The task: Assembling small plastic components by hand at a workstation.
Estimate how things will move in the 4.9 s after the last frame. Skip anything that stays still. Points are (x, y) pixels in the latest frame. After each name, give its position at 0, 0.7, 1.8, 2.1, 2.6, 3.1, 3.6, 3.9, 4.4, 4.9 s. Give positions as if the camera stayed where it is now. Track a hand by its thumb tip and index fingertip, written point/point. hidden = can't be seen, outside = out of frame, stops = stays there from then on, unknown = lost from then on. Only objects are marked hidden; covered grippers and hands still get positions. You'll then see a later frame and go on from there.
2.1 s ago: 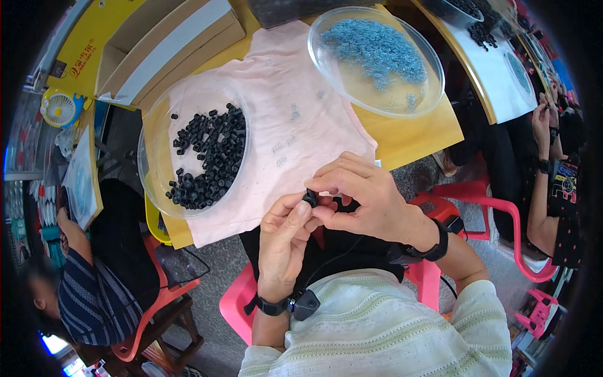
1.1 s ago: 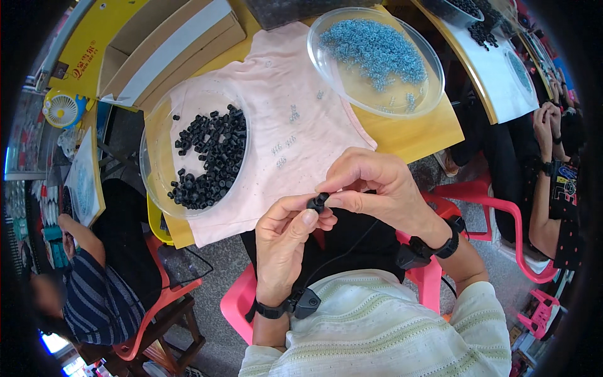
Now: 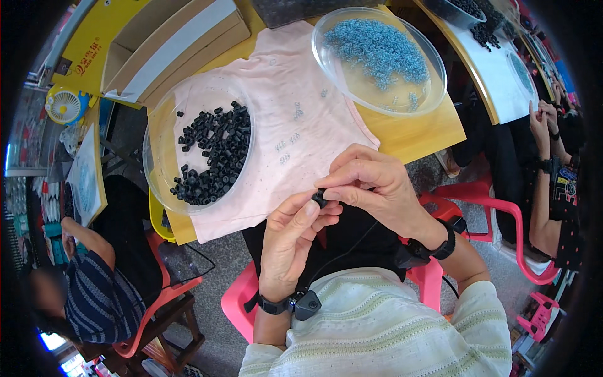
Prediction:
black plastic cylindrical housing: (318, 199) (319, 198) (312, 179) (319, 179) hidden hidden hidden (295, 173) (297, 186) (289, 185)
left hand: (307, 206)/(319, 189) (305, 200)/(320, 185) (312, 186)/(309, 174) (317, 187)/(315, 172) (317, 186)/(314, 173) (318, 191)/(316, 178) (324, 190)/(321, 176) (292, 180)/(295, 169) (291, 195)/(295, 183) (278, 194)/(291, 185)
right hand: (333, 195)/(323, 185) (327, 208)/(324, 185) (330, 182)/(328, 173) (333, 180)/(331, 170) (299, 153)/(319, 157) (309, 157)/(320, 161) (307, 155)/(324, 160) (323, 144)/(329, 150) (313, 185)/(313, 179) (305, 192)/(302, 175)

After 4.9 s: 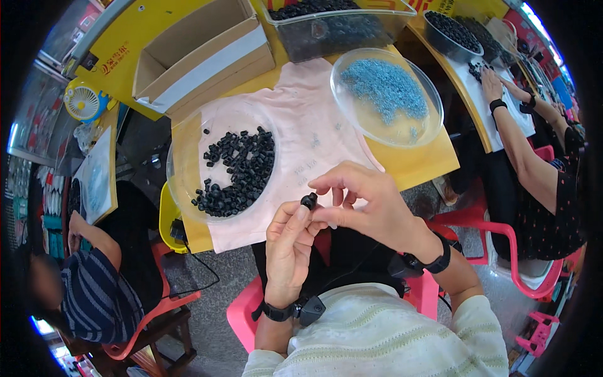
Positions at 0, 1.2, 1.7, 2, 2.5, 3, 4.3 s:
left hand: (299, 209)/(310, 202) (221, 197)/(209, 178) (207, 147)/(199, 131) (208, 149)/(208, 126) (221, 170)/(228, 150) (227, 189)/(223, 177) (296, 216)/(292, 194)
right hand: (323, 208)/(322, 193) (342, 128)/(338, 112) (347, 154)/(341, 124) (338, 160)/(331, 145) (335, 156)/(328, 148) (338, 152)/(332, 141) (348, 168)/(345, 162)

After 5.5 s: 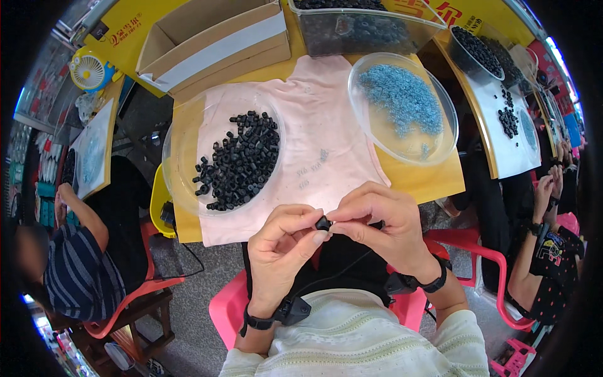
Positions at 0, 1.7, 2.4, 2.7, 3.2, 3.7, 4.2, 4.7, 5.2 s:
black plastic cylindrical housing: (322, 224) (303, 238) (311, 239) (309, 228) (318, 234) (318, 230) (324, 234) (328, 232) (327, 218)
small black plastic plunger: hidden (317, 164) (331, 174) (332, 178) (328, 231) (325, 227) hidden hidden hidden
left hand: (321, 236)/(318, 216) (304, 247)/(303, 232) (308, 245)/(308, 231) (305, 234)/(307, 220) (316, 243)/(313, 224) (317, 240)/(314, 224) (313, 242)/(318, 229) (317, 235)/(332, 231) (320, 222)/(327, 213)
right hand: (337, 229)/(335, 213) (322, 170)/(324, 165) (340, 177)/(339, 169) (337, 183)/(336, 175) (333, 237)/(331, 226) (333, 238)/(331, 221) (334, 243)/(331, 218) (336, 238)/(337, 223) (334, 229)/(334, 211)

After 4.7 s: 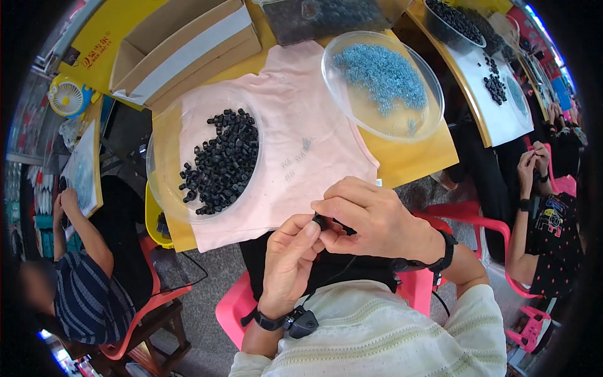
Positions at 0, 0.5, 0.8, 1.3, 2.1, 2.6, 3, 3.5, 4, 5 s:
black plastic cylindrical housing: (319, 221) (317, 207) (317, 205) (316, 211) (317, 208) (323, 217) (324, 214) (325, 195) hidden hidden
left hand: (309, 226)/(323, 220) (311, 212)/(318, 202) (309, 212)/(314, 201) (308, 215)/(325, 211) (303, 211)/(317, 203) (315, 215)/(322, 209) (323, 218)/(323, 205) (322, 205)/(324, 184) (329, 200)/(329, 188) (334, 200)/(334, 187)
right hand: (328, 227)/(327, 212) (326, 217)/(323, 200) (324, 218)/(320, 197) (322, 226)/(331, 210) (319, 221)/(317, 193) (325, 213)/(339, 205) (327, 210)/(342, 208) (344, 172)/(350, 173) (312, 156)/(325, 163) (320, 175)/(326, 174)

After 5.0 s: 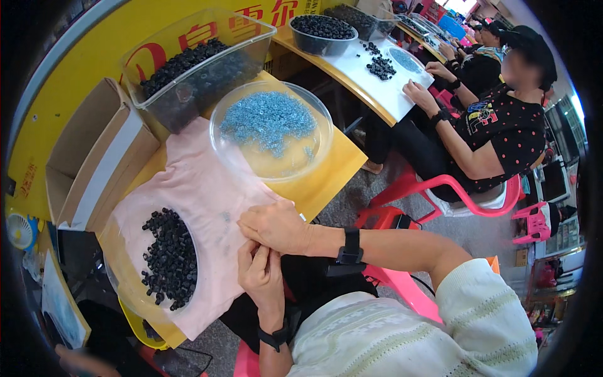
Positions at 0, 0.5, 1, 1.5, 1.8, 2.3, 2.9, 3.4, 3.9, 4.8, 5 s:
black plastic cylindrical housing: hidden hidden (274, 236) (226, 244) hidden hidden hidden hidden hidden hidden hidden
black plastic cylindrical housing: hidden hidden hidden hidden hidden hidden hidden hidden hidden (227, 283) (241, 282)
left hand: (273, 250)/(267, 239) (281, 252)/(273, 243) (276, 244)/(268, 233) (232, 264)/(210, 249) (178, 304)/(151, 288) (185, 286)/(154, 265) (166, 260)/(157, 248) (173, 263)/(166, 254) (172, 260)/(166, 253) (222, 291)/(217, 275) (237, 291)/(231, 275)
right hand: (252, 234)/(256, 230) (250, 230)/(262, 229) (249, 221)/(255, 220) (232, 251)/(218, 232) (184, 65)/(190, 54) (204, 121)/(201, 108) (260, 191)/(259, 186) (241, 243)/(234, 238) (243, 246)/(238, 240) (263, 247)/(255, 237) (257, 264)/(249, 262)

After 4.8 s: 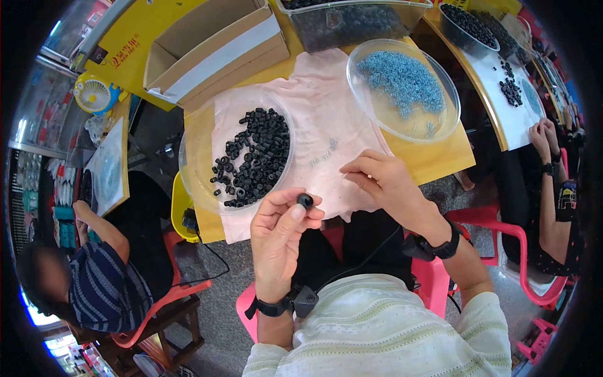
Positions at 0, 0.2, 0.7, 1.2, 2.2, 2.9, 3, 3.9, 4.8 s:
black plastic cylindrical housing: (304, 201) (318, 208) (323, 210) (309, 210) (289, 240) (317, 221) (318, 219) (336, 212) (338, 210)
small black plastic plunger: hidden hidden hidden hidden hidden (349, 171) (349, 171) (347, 201) (348, 202)
small metal spring: hidden (335, 194) (328, 207) (315, 219) (290, 240) (319, 221) (319, 218) (339, 209) hidden
left hand: (296, 206)/(298, 189) (310, 213)/(312, 196) (318, 217)/(318, 203) (302, 213)/(305, 201) (283, 245)/(282, 231) (311, 227)/(313, 213) (312, 225)/(314, 208) (335, 220)/(333, 203) (336, 220)/(334, 199)
right hand: (352, 188)/(349, 175) (346, 195)/(339, 191) (340, 211)/(333, 199) (322, 218)/(303, 196) (265, 173)/(262, 168) (361, 171)/(360, 163) (358, 171)/(354, 162) (354, 202)/(353, 196) (358, 207)/(356, 193)

